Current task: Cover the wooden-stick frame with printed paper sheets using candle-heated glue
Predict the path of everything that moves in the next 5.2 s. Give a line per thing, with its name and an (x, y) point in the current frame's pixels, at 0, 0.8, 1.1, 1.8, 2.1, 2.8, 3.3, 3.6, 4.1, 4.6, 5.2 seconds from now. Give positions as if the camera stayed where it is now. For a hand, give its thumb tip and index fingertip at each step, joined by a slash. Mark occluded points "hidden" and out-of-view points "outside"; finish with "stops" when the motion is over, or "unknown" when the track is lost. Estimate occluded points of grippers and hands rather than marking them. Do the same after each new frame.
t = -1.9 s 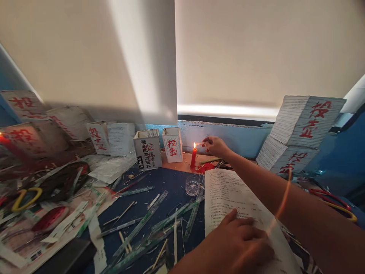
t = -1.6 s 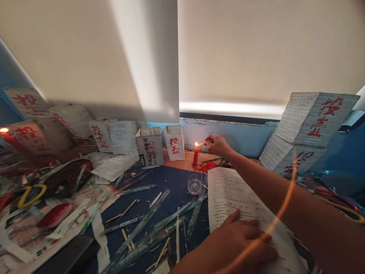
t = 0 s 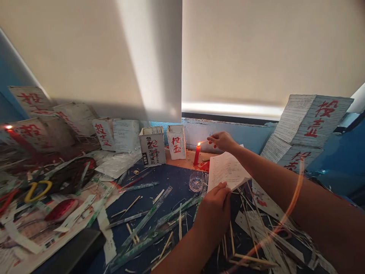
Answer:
printed paper sheet: (225, 172) (213, 173) (213, 174) (214, 174) (214, 174) (213, 174) (213, 174) (213, 175) (217, 174) (220, 176) (220, 176)
translucent glue stick: (206, 141) (205, 142) (205, 142) (205, 143) (205, 143) (205, 143) (204, 143) (205, 143) (246, 150) (277, 188) (267, 187)
left hand: (228, 195)/(234, 191) (224, 200)/(229, 196) (227, 194)/(229, 204) (233, 196)/(228, 205) (233, 196)/(228, 206) (233, 196)/(229, 207) (233, 196)/(228, 206) (233, 196)/(228, 206) (236, 199)/(230, 208) stops
right hand: (207, 139)/(209, 141) (206, 141)/(208, 143) (207, 141)/(208, 143) (206, 142)/(208, 143) (206, 142)/(207, 143) (206, 142)/(207, 143) (206, 143)/(207, 144) (206, 142)/(207, 144) (254, 149)/(251, 154) (288, 183)/(284, 193) (272, 185)/(271, 184)

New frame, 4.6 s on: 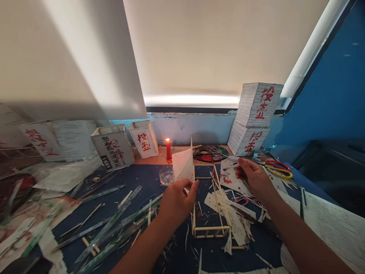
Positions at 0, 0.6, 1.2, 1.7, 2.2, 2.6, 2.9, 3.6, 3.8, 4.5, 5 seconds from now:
translucent glue stick: (233, 166) (226, 167) (223, 166) (224, 170) (224, 171) (223, 169) (225, 172) (223, 171) (224, 173) (224, 178) (225, 177)
right hand: (239, 159)/(238, 169) (229, 164)/(229, 164) (227, 164)/(226, 164) (228, 167)/(228, 167) (228, 167)/(228, 169) (228, 166)/(227, 167) (229, 170)/(228, 172) (229, 168)/(227, 168) (230, 171)/(228, 173) (229, 174)/(227, 175) (229, 175)/(228, 175)

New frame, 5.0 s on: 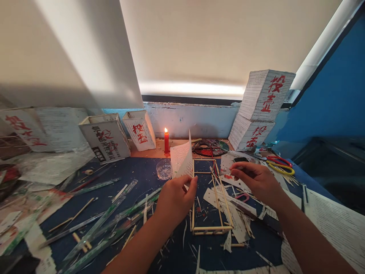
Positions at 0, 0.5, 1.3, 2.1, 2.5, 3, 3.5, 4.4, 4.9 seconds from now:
translucent glue stick: (227, 173) (229, 187) (203, 139) (173, 128) stops
right hand: (232, 171)/(229, 171) (235, 182)/(232, 182) (211, 142)/(212, 141) (174, 128)/(176, 128) stops

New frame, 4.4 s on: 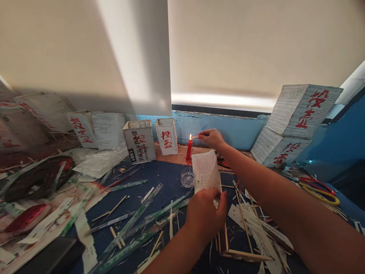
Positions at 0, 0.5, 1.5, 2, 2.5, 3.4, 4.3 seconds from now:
translucent glue stick: (197, 137) (198, 137) (212, 132) (288, 227) (280, 244) (267, 210) (270, 215)
right hand: (198, 137)/(200, 137) (199, 137)/(200, 137) (217, 130)/(217, 134) (290, 209)/(289, 213) (280, 228)/(280, 232) (279, 207)/(273, 206) (283, 215)/(276, 212)

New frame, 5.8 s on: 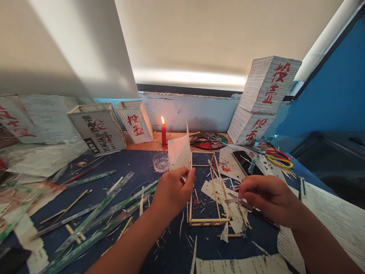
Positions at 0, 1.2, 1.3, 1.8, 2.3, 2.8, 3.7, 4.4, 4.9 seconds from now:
printed paper sheet: (180, 154) (180, 153) (180, 153) (180, 153) (178, 152) (177, 131) (220, 195) (215, 189) (213, 189)
translucent glue stick: (235, 200) (230, 176) (230, 176) (230, 181) (233, 166) (245, 143) (256, 186) (250, 188) (248, 184)
left hand: (195, 171)/(193, 183) (195, 171)/(193, 184) (195, 171)/(193, 184) (195, 171)/(193, 184) (194, 170)/(190, 182) (189, 166)/(197, 162) outside/(288, 266) (247, 209)/(228, 172) (253, 211)/(232, 173)
right hand: (244, 195)/(241, 199) (240, 176)/(236, 173) (239, 175)/(235, 172) (240, 178)/(236, 177) (242, 161)/(237, 160) (253, 146)/(242, 132) (249, 183)/(244, 183) (248, 191)/(240, 184) (249, 183)/(237, 177)

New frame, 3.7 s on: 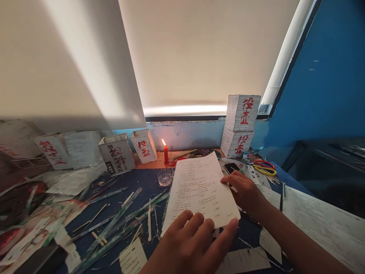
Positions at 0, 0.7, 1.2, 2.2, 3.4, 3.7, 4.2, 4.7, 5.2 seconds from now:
printed paper sheet: (200, 190) (203, 192) (202, 192) (200, 196) (201, 196) (200, 196) (201, 196) (201, 197) (199, 198)
left hand: (217, 241)/(233, 223) (223, 203)/(213, 180) (228, 204)/(217, 180) (221, 184)/(211, 169) (245, 227)/(220, 190) (248, 248)/(219, 205) (239, 214)/(218, 190) (228, 186)/(211, 174) (220, 178)/(208, 166)
right hand: (227, 186)/(222, 185) (230, 193)/(223, 188) (229, 186)/(222, 183) (223, 187)/(220, 180) stops

